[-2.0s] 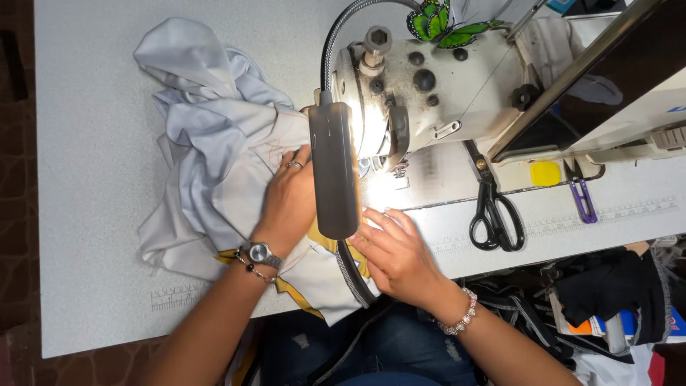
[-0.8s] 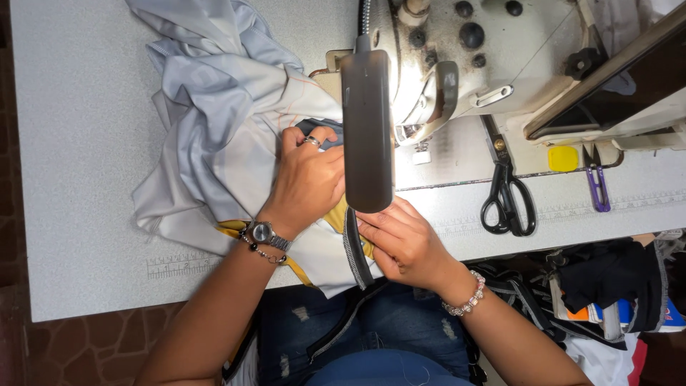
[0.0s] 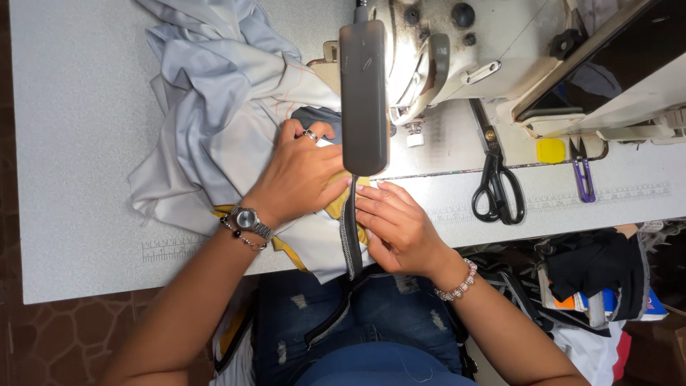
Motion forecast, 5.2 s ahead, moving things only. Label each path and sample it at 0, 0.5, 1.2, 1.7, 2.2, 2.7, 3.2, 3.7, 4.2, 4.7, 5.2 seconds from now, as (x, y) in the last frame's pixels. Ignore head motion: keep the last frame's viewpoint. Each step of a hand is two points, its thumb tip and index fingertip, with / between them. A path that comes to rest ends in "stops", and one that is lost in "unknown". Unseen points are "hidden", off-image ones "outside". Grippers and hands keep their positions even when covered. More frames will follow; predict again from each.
white and yellow jersey: (234, 123) (235, 129) (241, 143) (247, 142) (256, 132) (248, 139) (250, 134) (249, 134) (248, 138) (243, 135) (236, 132)
long black trim strip: (349, 231) (361, 217) (415, 199) (404, 192) (374, 209) (363, 203) (356, 179) (384, 222) (372, 208) (354, 177) (473, 225)
left hand: (354, 173)/(337, 175) (330, 175)/(342, 139) (328, 200)/(325, 168) (365, 227)/(355, 174) (350, 213)/(354, 185) (350, 214)/(361, 185) (336, 180)/(354, 154) (355, 208)/(358, 186) (351, 212)/(362, 187) (337, 191)/(354, 167) (316, 183)/(337, 155)
right hand: (365, 227)/(351, 217) (362, 218)/(354, 212) (405, 259)/(374, 258) (388, 196)/(397, 192) (376, 224)/(375, 219) (370, 229)/(366, 220) (363, 201)/(361, 197) (377, 228)/(379, 216) (377, 225)/(374, 221) (363, 205)/(360, 199) (568, 270)/(535, 253)

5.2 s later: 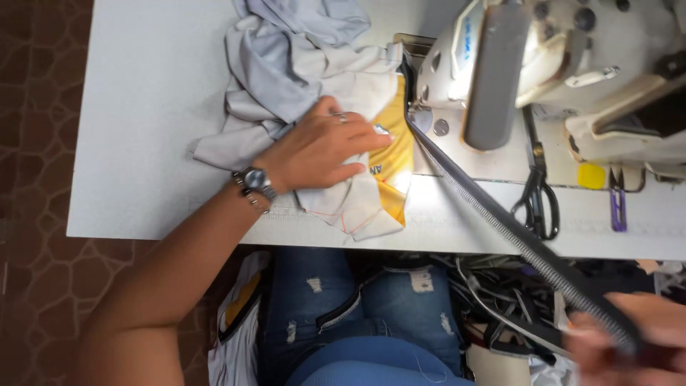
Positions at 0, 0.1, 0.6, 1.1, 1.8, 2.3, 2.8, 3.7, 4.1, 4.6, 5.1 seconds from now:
white and yellow jersey: (300, 102) (302, 97) (330, 128) (317, 112) (319, 111) (315, 103) (317, 97) (320, 89) (325, 83) (329, 128) (321, 128)
long black trim strip: (514, 231) (530, 212) (525, 212) (526, 206) (426, 192) (414, 181) (420, 196) (408, 167) (465, 187) (464, 219) (464, 219)
large black tailor scissors: (537, 177) (537, 177) (537, 177) (537, 177) (537, 177) (537, 177) (537, 177) (537, 177) (537, 177) (540, 171) (529, 242)
left hand: (366, 165)/(394, 141) (352, 174)/(376, 146) (410, 247)/(416, 234) (401, 208)/(416, 175) (395, 184)/(402, 167) (390, 174)/(407, 156) (397, 188)/(416, 163) (386, 160)/(405, 142) (330, 170)/(333, 179) (406, 205)/(413, 200) (414, 213)/(416, 206)
right hand: (600, 286)/(566, 268) (649, 332)/(624, 310) (400, 265)/(402, 264) (440, 159)/(443, 153) (425, 210)/(424, 205) (414, 203)/(416, 199) (419, 207)/(420, 201) (414, 185)/(411, 182) (467, 203)/(479, 171) (527, 216)/(534, 202) (528, 288)/(522, 272)

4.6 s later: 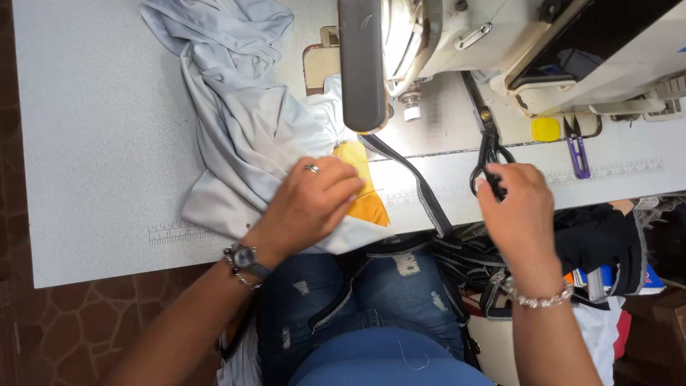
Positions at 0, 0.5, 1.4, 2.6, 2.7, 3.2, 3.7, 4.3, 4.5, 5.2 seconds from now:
white and yellow jersey: (263, 134) (259, 136) (270, 141) (251, 114) (251, 113) (252, 113) (250, 122) (251, 112) stops
long black trim strip: (423, 193) (423, 193) (423, 193) (403, 183) (385, 191) (369, 189) (357, 180) (369, 191) (369, 191) (355, 159)
large black tailor scissors: (490, 135) (493, 207) (427, 274) (492, 155) stops
left hand: (355, 195)/(361, 188) (371, 200)/(370, 193) (374, 203)/(369, 189) (357, 209)/(369, 177) (358, 195)/(361, 159) (352, 186)/(356, 162) (344, 184)/(356, 154) (353, 179)/(353, 163) (350, 181)/(347, 168) (334, 163)/(350, 138)
right hand: (483, 181)/(489, 166) (496, 251)/(490, 237) (434, 311)/(454, 324) (400, 181)/(392, 169) (388, 186)/(376, 178) (374, 186)/(369, 182) (364, 192)/(359, 183) (369, 188)/(360, 176) (368, 187)/(361, 176) (359, 164)/(352, 156)

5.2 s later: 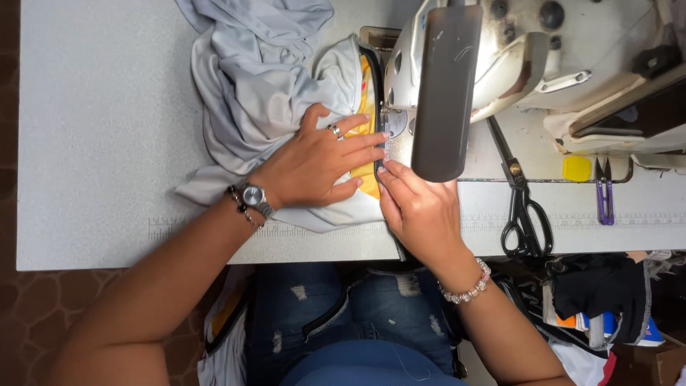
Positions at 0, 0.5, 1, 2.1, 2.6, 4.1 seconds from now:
white and yellow jersey: (279, 107) (276, 94) (282, 116) (284, 121) (286, 120) (279, 125)
long black trim strip: (381, 177) (397, 221) (410, 236) (437, 165) (402, 209) (398, 207)
large black tailor scissors: (519, 187) (515, 180) (532, 156) stops
left hand: (359, 179)/(379, 154) (355, 169)/(379, 145) (303, 189)/(286, 187) (387, 211)/(392, 169) (390, 211)/(391, 166) (373, 197)/(387, 172)
right hand: (384, 184)/(378, 174) (517, 197)/(515, 172) (419, 259)/(423, 264) (426, 160)/(431, 158) (393, 203)/(394, 200) (396, 205)/(395, 202)

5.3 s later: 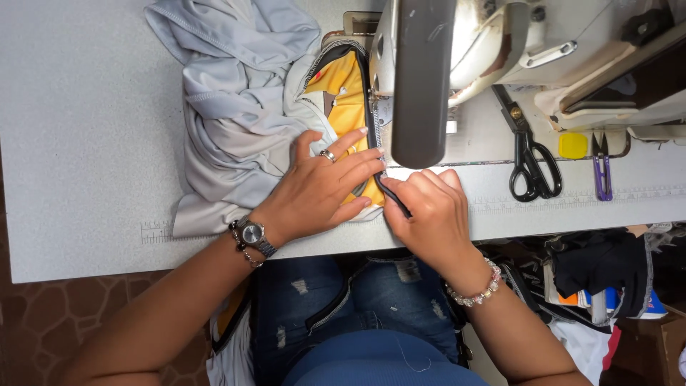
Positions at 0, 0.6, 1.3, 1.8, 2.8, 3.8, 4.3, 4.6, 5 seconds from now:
white and yellow jersey: (263, 113) (261, 111) (258, 94) (254, 81) (252, 77) (251, 70) (241, 60) (197, 59) (160, 114)
long black trim strip: (390, 194) (380, 180) (374, 160) (400, 145) (395, 204) stops
left hand: (369, 199)/(380, 165) (366, 197)/(378, 170) (353, 162)/(363, 140) (348, 158)/(360, 121) (347, 134)/(374, 129) (361, 108)/(360, 103) (375, 122)/(365, 81) (323, 85)/(305, 32) (306, 176)/(292, 133)
right hand: (387, 190)/(385, 185) (386, 194)/(381, 184) (376, 161)/(370, 155) (406, 146)/(400, 130) (615, 148)/(636, 132) unknown

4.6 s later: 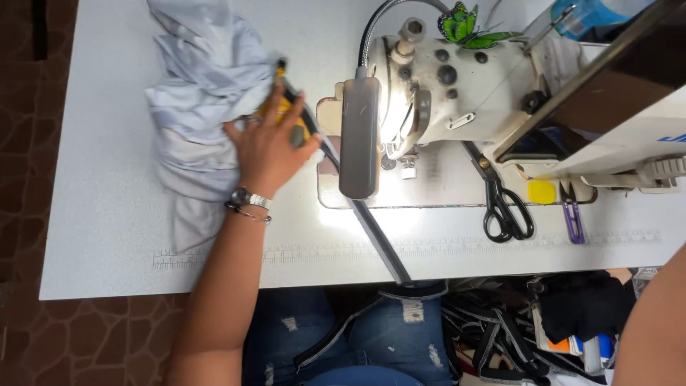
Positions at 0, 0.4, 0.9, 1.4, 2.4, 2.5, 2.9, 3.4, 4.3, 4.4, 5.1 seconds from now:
white and yellow jersey: (214, 118) (179, 160) (183, 165) (185, 171) (182, 188) (182, 188) (182, 188) (240, 175) (259, 223) (261, 223) (255, 285)
long black trim strip: (375, 236) (375, 236) (375, 236) (375, 236) (327, 315) (312, 345) (326, 329) stops
large black tailor scissors: (492, 182) (492, 182) (414, 286) (391, 287) (432, 290) (473, 246) (459, 210) (470, 215) stops
left hand: (314, 139)/(301, 98) (296, 213)/(285, 176) (287, 216)/(286, 220) (290, 244)/(274, 247) (262, 365)/(258, 281) outside/(236, 331) (109, 264)/(108, 258) (216, 209)/(212, 173) (221, 149)/(247, 147) (217, 141)/(245, 132) outside

